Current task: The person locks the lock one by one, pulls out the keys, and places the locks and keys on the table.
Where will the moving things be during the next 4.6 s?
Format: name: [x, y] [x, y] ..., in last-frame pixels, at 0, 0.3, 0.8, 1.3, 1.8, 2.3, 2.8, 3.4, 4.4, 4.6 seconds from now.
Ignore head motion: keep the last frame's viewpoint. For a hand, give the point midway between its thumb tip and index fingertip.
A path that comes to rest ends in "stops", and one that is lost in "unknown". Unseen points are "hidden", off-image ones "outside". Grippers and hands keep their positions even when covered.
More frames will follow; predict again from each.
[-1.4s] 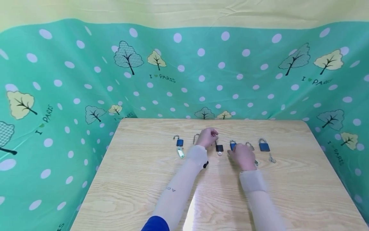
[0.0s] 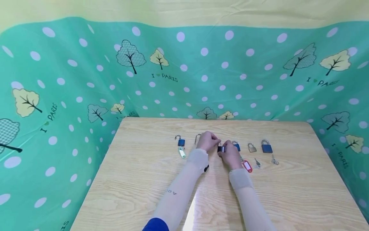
black padlock: [221, 148] [221, 149] [222, 144] [223, 141] stops
small silver key: hidden hidden [221, 152] [222, 149] [223, 150] [224, 149] [225, 148] [226, 148] stops
left hand: [218, 141] [219, 142] [220, 136] [223, 133] [223, 134] [222, 136] [222, 136] [222, 139] [223, 138] [224, 137]
right hand: [220, 150] [221, 150] [222, 145] [223, 144] [223, 143] [223, 142] [224, 146] [224, 144] stops

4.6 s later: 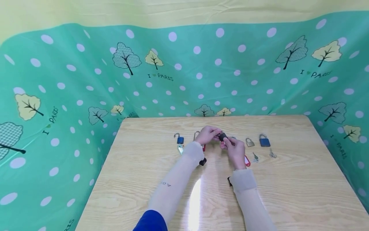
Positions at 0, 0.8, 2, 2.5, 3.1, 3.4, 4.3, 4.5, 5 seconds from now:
black padlock: [222, 136] [221, 138] [219, 133] [221, 133] [219, 131] [217, 129] [218, 141] stops
small silver key: [224, 142] [223, 144] [220, 139] [223, 139] [222, 139] [221, 138] [221, 154] stops
left hand: [221, 133] [220, 137] [222, 127] [222, 127] [218, 128] [217, 125] [219, 138] stops
right hand: [223, 139] [222, 141] [219, 136] [221, 136] [220, 139] [220, 141] [221, 157] [221, 159] [222, 161]

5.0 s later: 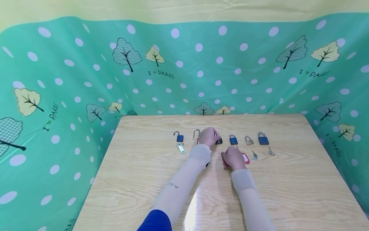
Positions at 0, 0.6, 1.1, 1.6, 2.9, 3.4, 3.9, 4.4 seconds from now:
left hand: [218, 137] [213, 133] [199, 131] [197, 134] [198, 134] [198, 129] [200, 126] [203, 129]
right hand: [222, 159] [219, 154] [209, 147] [202, 148] [200, 143] [200, 143] [201, 142] [203, 140]

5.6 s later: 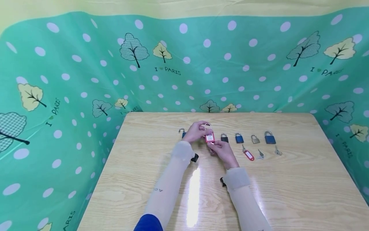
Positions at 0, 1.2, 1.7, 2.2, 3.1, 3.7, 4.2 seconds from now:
silver key with ring: [211, 146] [213, 146] [213, 145] [214, 145] [211, 152] stops
left hand: [210, 128] [210, 127] [211, 127] [206, 121] [208, 128] [207, 129] [190, 120]
right hand: [207, 145] [212, 146] [212, 146] [213, 148] [211, 157] [212, 156] [209, 147]

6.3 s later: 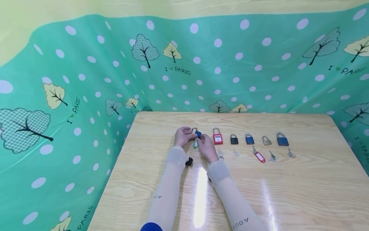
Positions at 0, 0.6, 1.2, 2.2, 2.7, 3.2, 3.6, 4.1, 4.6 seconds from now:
left hand: [191, 132] [193, 134] [195, 135] [194, 129] [195, 126] [196, 124] [197, 122] [199, 122] [200, 122]

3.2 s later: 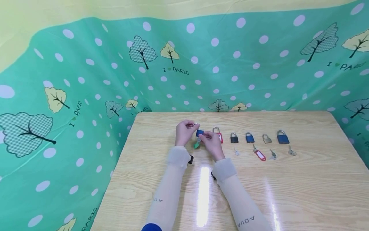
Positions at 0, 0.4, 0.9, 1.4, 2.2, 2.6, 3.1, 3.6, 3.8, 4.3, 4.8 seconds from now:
key with green tag: [197, 144] [197, 143] [197, 143] [198, 143] [197, 142] [200, 137] [200, 137] [202, 144] [204, 142] [203, 148] [203, 150]
left hand: [195, 124] [196, 122] [198, 122] [200, 122] [203, 122] [203, 121] [201, 121] [200, 122] [200, 122] [196, 120] [196, 126]
right hand: [198, 135] [198, 134] [197, 133] [197, 133] [200, 131] [201, 129] [200, 129] [200, 134] [200, 135] [200, 140] [200, 145]

